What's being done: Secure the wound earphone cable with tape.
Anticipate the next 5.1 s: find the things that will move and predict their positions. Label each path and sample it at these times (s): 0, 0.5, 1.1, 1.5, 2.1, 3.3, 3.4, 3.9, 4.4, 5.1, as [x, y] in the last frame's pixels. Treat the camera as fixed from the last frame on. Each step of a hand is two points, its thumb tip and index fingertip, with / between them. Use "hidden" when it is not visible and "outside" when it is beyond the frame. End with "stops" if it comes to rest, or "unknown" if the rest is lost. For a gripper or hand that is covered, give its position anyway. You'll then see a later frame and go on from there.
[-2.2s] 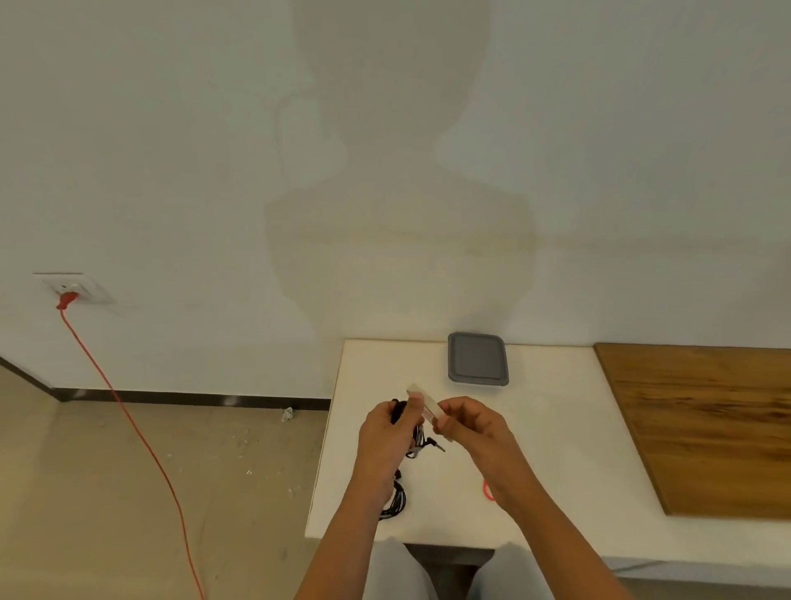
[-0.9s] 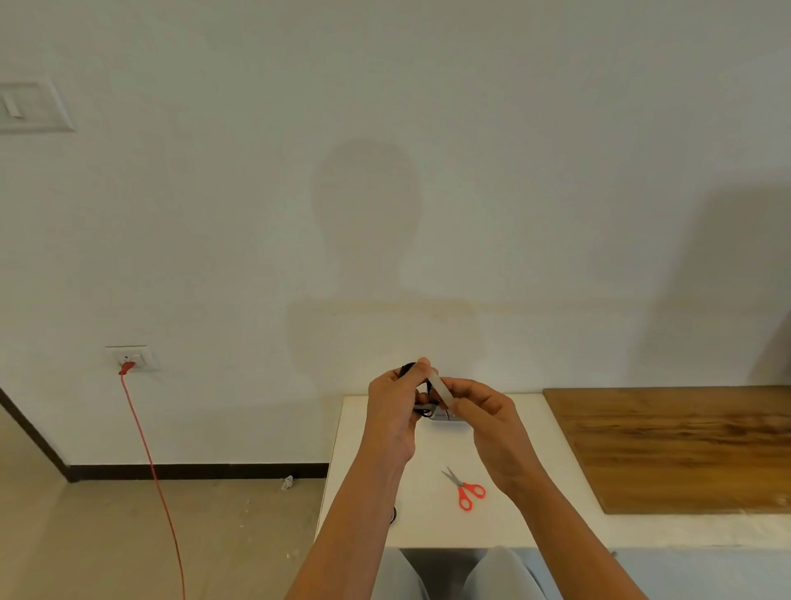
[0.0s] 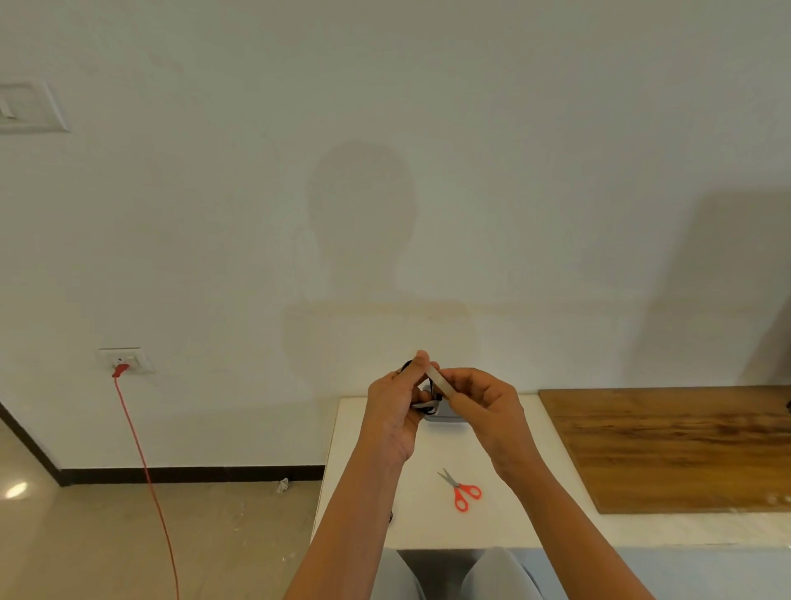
coiled black earphones: [423, 392] [424, 399] [427, 394] [428, 392] [425, 394] [381, 369] [408, 370] [386, 369] [388, 377] [396, 377]
roll of clear tape: [435, 387] [434, 385] [437, 386] [439, 387] [437, 387] [447, 402] [447, 410] [434, 395] [434, 395] [442, 412]
left hand: [427, 355]/[437, 368] [422, 350]/[434, 365] [433, 358]/[440, 373] [440, 365]/[442, 374] [428, 357]/[437, 369] [416, 360]/[408, 359] [434, 369]/[428, 361] [400, 359]/[408, 366] [397, 365]/[411, 376] [421, 374]/[419, 380]
right hand: [448, 392]/[434, 376] [447, 394]/[433, 373] [450, 377]/[445, 376] [448, 379]/[446, 383] [456, 393]/[439, 375] [460, 383]/[451, 398] [456, 385]/[446, 401] [454, 383]/[426, 384] [448, 380]/[428, 397] [450, 388]/[426, 405]

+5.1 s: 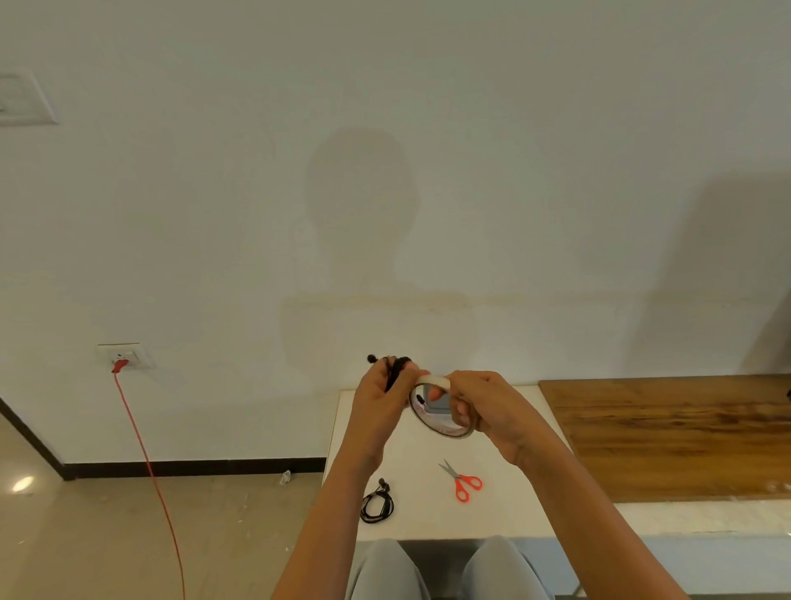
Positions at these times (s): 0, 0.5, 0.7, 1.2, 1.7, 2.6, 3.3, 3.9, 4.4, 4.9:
coiled black earphones: [395, 371] [395, 374] [394, 364] [396, 362] [391, 365] [385, 361] [383, 357] [408, 383] [423, 421] [427, 421]
roll of clear tape: [442, 406] [440, 409] [436, 407] [433, 409] [429, 404] [427, 406] [424, 402] [441, 410] [447, 421] [453, 420]
left hand: [421, 368]/[420, 374] [418, 370]/[416, 372] [419, 367]/[415, 367] [417, 369]/[413, 364] [402, 361]/[406, 361] [406, 367]/[400, 356] [405, 364]/[398, 352] [427, 388]/[420, 397] [437, 402]/[433, 414] [435, 413]/[446, 414]
right hand: [450, 381]/[427, 399] [442, 380]/[419, 398] [442, 382]/[417, 395] [446, 389]/[417, 397] [441, 380]/[415, 393] [440, 384]/[424, 401] [440, 385]/[423, 398] [446, 394]/[432, 409] [434, 398]/[428, 399] [443, 390]/[433, 390]

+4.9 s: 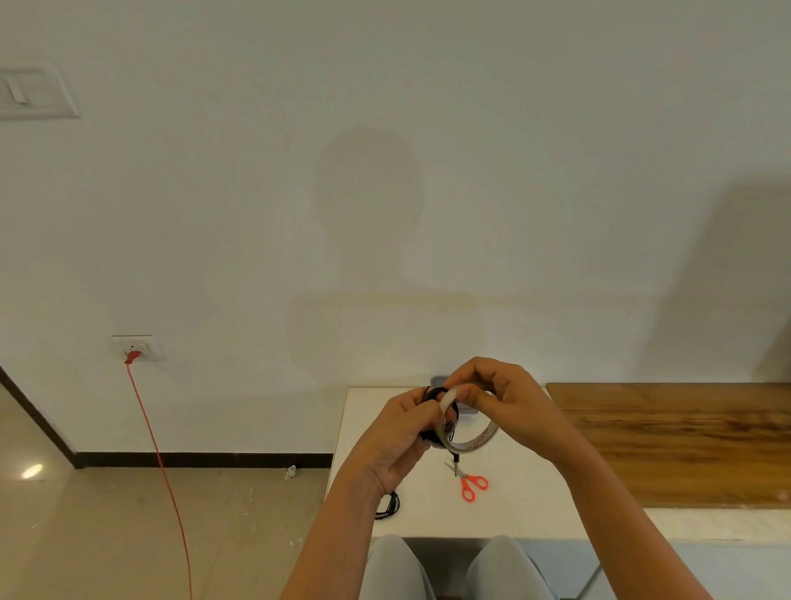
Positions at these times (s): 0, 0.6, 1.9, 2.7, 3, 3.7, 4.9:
coiled black earphones: [440, 418] [443, 427] [447, 416] [411, 419] stops
roll of clear tape: [466, 418] [458, 424] [468, 418] [444, 407] [431, 415] stops
left hand: [448, 410]/[459, 412] [444, 407]/[442, 414] [455, 410]/[467, 407] [425, 380]/[429, 407] [425, 385]/[423, 401] [426, 379]/[425, 396] [428, 381]/[421, 394]
right hand: [456, 388]/[446, 387] [458, 396]/[471, 386] [466, 394]/[474, 380] [445, 391]/[430, 404] [437, 400]/[423, 416] [441, 391]/[428, 415] [436, 399]/[423, 409]

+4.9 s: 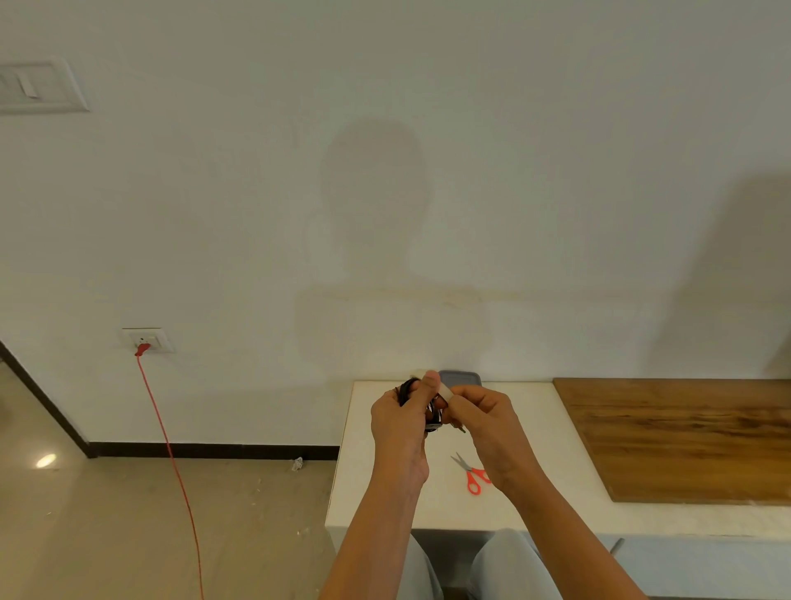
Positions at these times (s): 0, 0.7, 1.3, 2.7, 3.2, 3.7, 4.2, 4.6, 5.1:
coiled black earphones: [420, 406] [419, 406] [414, 400] [428, 385] [409, 400] [406, 412] [413, 417] [419, 422] [422, 434]
roll of clear tape: [439, 402] [442, 405] [444, 404] [462, 400] [454, 428] [458, 457] [450, 457] [452, 469] [449, 477]
left hand: [436, 374]/[429, 387] [432, 376]/[431, 390] [426, 368]/[432, 385] [445, 388]/[439, 380] [421, 402]/[418, 397] [415, 414]/[415, 413] [436, 427]/[422, 420] [431, 430]/[426, 427] [428, 440]/[425, 438]
right hand: [444, 392]/[431, 402] [455, 394]/[434, 405] [459, 398]/[437, 396] [454, 396]/[454, 387] [429, 428]/[428, 420] [433, 445]/[438, 436] [433, 438]/[428, 436] [432, 446]/[429, 449] [420, 462]/[439, 460]

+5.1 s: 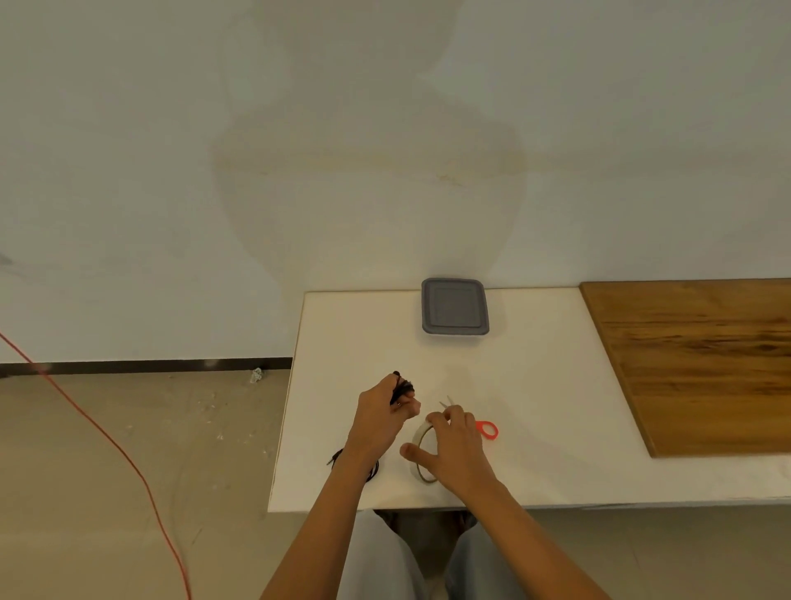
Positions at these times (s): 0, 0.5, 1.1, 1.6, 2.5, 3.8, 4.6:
coiled black earphones: [400, 391] [380, 404] [377, 412] [391, 404] [415, 397] [385, 389] [399, 394]
small red-handled scissors: [475, 423] [475, 423] [470, 428] [465, 433] [451, 436] hidden hidden
short strip of clear tape: hidden hidden hidden hidden hidden [418, 397] [431, 419]
left hand: [409, 401]/[405, 397] [392, 411]/[388, 408] [390, 420]/[383, 415] [403, 412]/[399, 408] [422, 407]/[420, 401] [410, 389]/[400, 387] [395, 386]/[410, 392]
right hand: [397, 441]/[425, 417] [400, 446]/[437, 415] [476, 438]/[479, 428] [466, 463]/[478, 458] [449, 445]/[446, 427] [423, 385]/[424, 397] [458, 423]/[448, 434]

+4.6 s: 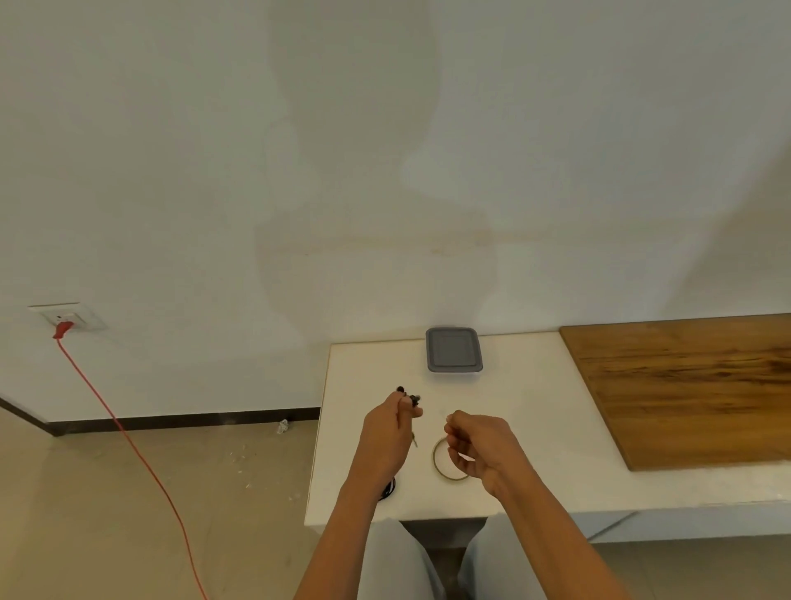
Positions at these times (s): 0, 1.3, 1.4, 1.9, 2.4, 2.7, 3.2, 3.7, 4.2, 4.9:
coiled black earphones: [408, 401] [414, 425] [415, 426] [419, 427] [425, 432] [426, 436] [424, 443] [421, 436] [426, 429] [427, 424]
left hand: [405, 393]/[416, 401] [423, 424]/[422, 425] [422, 424]/[421, 424] [422, 429]/[419, 418] [435, 440]/[424, 430] [440, 444]/[429, 436] [419, 418]/[425, 427] [415, 413]/[421, 421] [421, 413]/[426, 414] [417, 415]/[421, 410]
right hand: [451, 420]/[444, 428] [424, 412]/[426, 419] [423, 416]/[424, 421] [420, 424]/[421, 430] [421, 436]/[437, 444] [418, 424]/[441, 438] [433, 432]/[438, 431] [429, 415]/[428, 419] [432, 412]/[432, 412] [428, 418]/[429, 413]

